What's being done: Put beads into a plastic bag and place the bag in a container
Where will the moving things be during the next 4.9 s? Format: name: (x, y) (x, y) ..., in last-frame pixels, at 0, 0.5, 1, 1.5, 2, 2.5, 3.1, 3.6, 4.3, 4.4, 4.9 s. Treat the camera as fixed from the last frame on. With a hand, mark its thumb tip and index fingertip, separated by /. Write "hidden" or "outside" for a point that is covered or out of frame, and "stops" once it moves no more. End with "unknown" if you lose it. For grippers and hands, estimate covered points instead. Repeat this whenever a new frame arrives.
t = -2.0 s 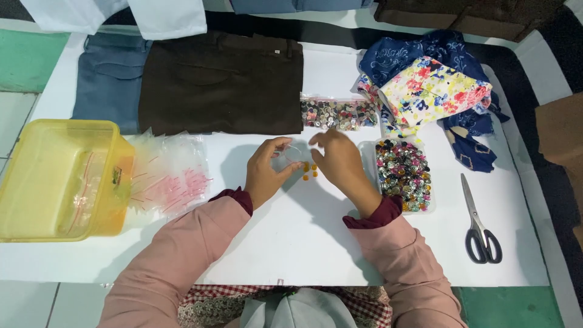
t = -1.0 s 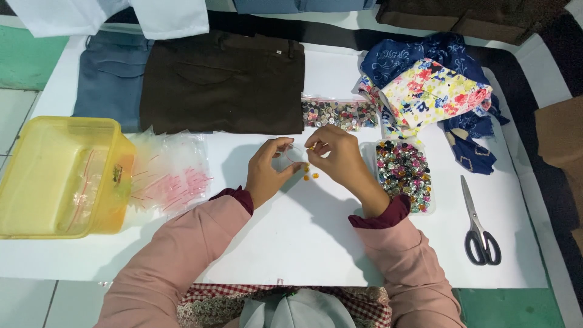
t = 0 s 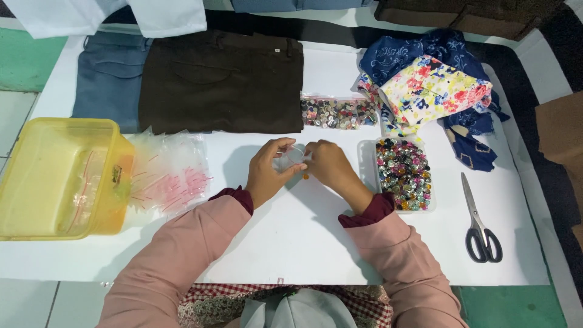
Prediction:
small clear zip bag: (291, 159) (289, 159) (290, 158) (290, 157) (289, 157) (289, 157) (287, 157) (288, 151) (269, 161) (255, 168) (124, 203)
amber bead: (305, 166) (304, 165) (299, 139) hidden hidden hidden hidden hidden hidden hidden hidden
pair of amber beads: (306, 176) (306, 176) (306, 176) (306, 176) (305, 173) (310, 141) (291, 145) hidden hidden hidden hidden
left hand: (305, 165)/(293, 142) (304, 165)/(293, 142) (305, 164)/(291, 142) (304, 162)/(292, 141) (302, 162)/(291, 141) (301, 162)/(291, 141) (303, 162)/(289, 144) (291, 152)/(290, 132) (258, 146)/(262, 143) (238, 154)/(244, 151) (95, 198)/(97, 197)
right hand: (310, 162)/(307, 154) (308, 167)/(307, 163) (300, 144)/(298, 136) (315, 143)/(309, 133) (307, 178)/(307, 174) (311, 143)/(309, 136) (292, 147)/(293, 140) (300, 150)/(295, 147) (266, 173)/(269, 158) (254, 182)/(259, 174) (149, 207)/(153, 201)

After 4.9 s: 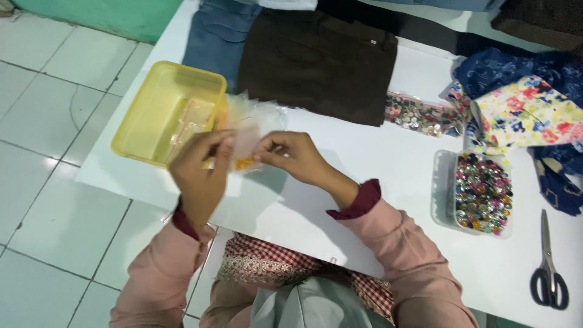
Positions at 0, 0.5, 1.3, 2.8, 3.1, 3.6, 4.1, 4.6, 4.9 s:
small clear zip bag: (242, 149) (163, 140) (186, 144) hidden hidden hidden hidden hidden hidden
dark olive bead: hidden hidden hidden hidden hidden hidden (458, 177) (389, 151) (388, 152)
dark olive bead: hidden hidden hidden hidden hidden hidden (502, 182) (400, 153) (401, 153)
left hand: (231, 136)/(232, 136) (139, 139)/(136, 124) (175, 134)/(175, 129) (474, 207)/(479, 198) (476, 209)/(481, 204) (478, 209)/(482, 205) (455, 179)/(456, 176) (384, 152)/(386, 150) (384, 154)/(388, 150)
right hand: (254, 158)/(257, 154) (182, 135)/(177, 130) (190, 121)/(191, 125) (492, 220)/(498, 207) (492, 218)/(497, 206) (495, 216)/(498, 208) (495, 180)/(502, 177) (400, 155)/(401, 152) (401, 157)/(401, 151)

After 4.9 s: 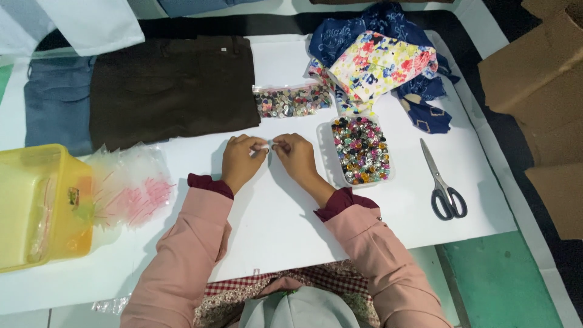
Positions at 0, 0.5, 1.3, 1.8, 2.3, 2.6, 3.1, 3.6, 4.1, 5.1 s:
dark olive bead: hidden hidden hidden (347, 135) (286, 136) (263, 151) (265, 153) (262, 153) hidden hidden
dark olive bead: hidden hidden hidden hidden (357, 120) (281, 147) (273, 149) (269, 151) hidden hidden
left hand: (263, 151)/(264, 146) (297, 146)/(301, 139) (344, 141)/(345, 136) (345, 138)/(344, 136) (281, 140)/(280, 137) (256, 156)/(257, 152) (260, 159)/(262, 154) (258, 155)/(258, 148) (304, 153)/(308, 147) (350, 146)/(351, 145)
right hand: (279, 147)/(276, 142) (361, 128)/(359, 121) (361, 139)/(360, 134) (361, 138)/(359, 134) (361, 125)/(358, 121) (287, 148)/(282, 143) (281, 151)/(275, 144) (276, 155)/(270, 145) (370, 136)/(365, 131) (367, 146)/(367, 141)

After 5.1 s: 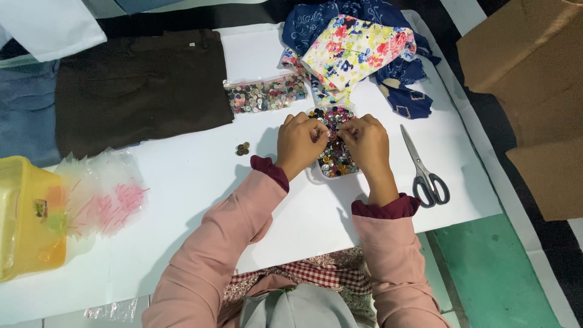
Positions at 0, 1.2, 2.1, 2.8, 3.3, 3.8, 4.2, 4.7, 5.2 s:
dark olive bead: hidden (313, 150) (235, 154) hidden hidden hidden hidden hidden hidden
dark olive bead: hidden (336, 127) (242, 154) (246, 156) stops
left hand: (323, 136)/(324, 134) (310, 154)/(310, 150) (232, 159)/(231, 153) (259, 157)/(259, 153) (311, 147)/(315, 138) (331, 149)/(336, 142) (334, 146)/(332, 140) (337, 142)/(333, 142) (331, 145)/(332, 143)
right hand: (342, 134)/(342, 129) (340, 130)/(341, 125) (248, 154)/(244, 152) (324, 124)/(322, 115) (347, 140)/(347, 130) (346, 140)/(342, 132) (348, 144)/(346, 136) (345, 146)/(343, 138) (349, 143)/(343, 134)

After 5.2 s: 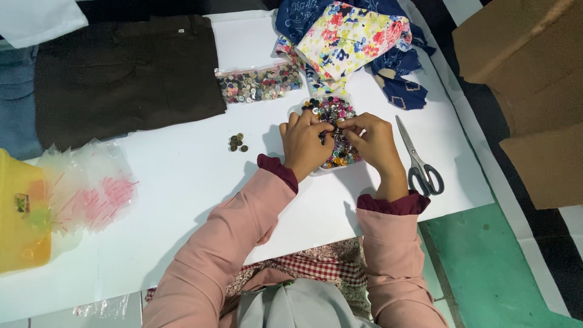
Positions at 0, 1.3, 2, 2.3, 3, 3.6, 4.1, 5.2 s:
dark silver-backed bead: hidden hidden hidden (332, 121) (315, 138) (314, 132) (315, 135) (276, 146)
left hand: (327, 136)/(328, 134) (335, 127)/(336, 118) (335, 126)/(336, 118) (327, 125)/(331, 119) (313, 140)/(313, 138) (313, 132)/(309, 129) (316, 137)/(313, 132) (279, 150)/(277, 143)
right hand: (346, 133)/(340, 124) (341, 129)/(343, 119) (339, 123)/(342, 115) (344, 122)/(342, 117) (328, 154)/(327, 139) (317, 148)/(317, 140) (321, 141)/(321, 137) (318, 140)/(318, 130)

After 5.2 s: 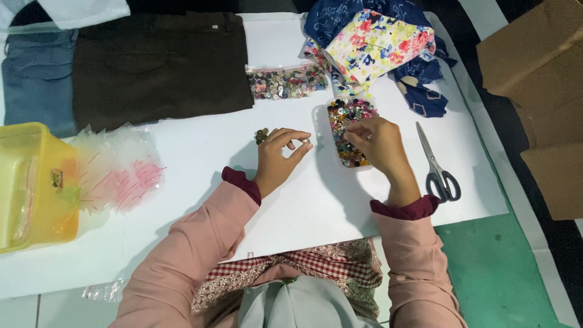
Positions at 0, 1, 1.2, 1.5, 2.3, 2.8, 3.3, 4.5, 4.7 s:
dark silver-backed bead: (308, 140) (347, 118) (350, 118) (350, 120) (289, 135) (264, 145) (261, 143) hidden hidden
dark olive bead: hidden hidden hidden (368, 112) (302, 129) (271, 144) (270, 144) hidden hidden
left hand: (310, 144)/(309, 137) (346, 119)/(349, 111) (350, 120)/(351, 112) (349, 122)/(351, 114) (290, 140)/(286, 132) (262, 151)/(261, 145) (258, 148)/(257, 138) (77, 202)/(53, 185) (89, 204)/(38, 181)
right hand: (347, 138)/(347, 128) (363, 124)/(357, 115) (363, 127)/(357, 117) (375, 119)/(369, 111) (304, 130)/(303, 124) (277, 146)/(275, 144) (277, 148)/(277, 140) (111, 178)/(100, 170) (86, 175)/(64, 169)

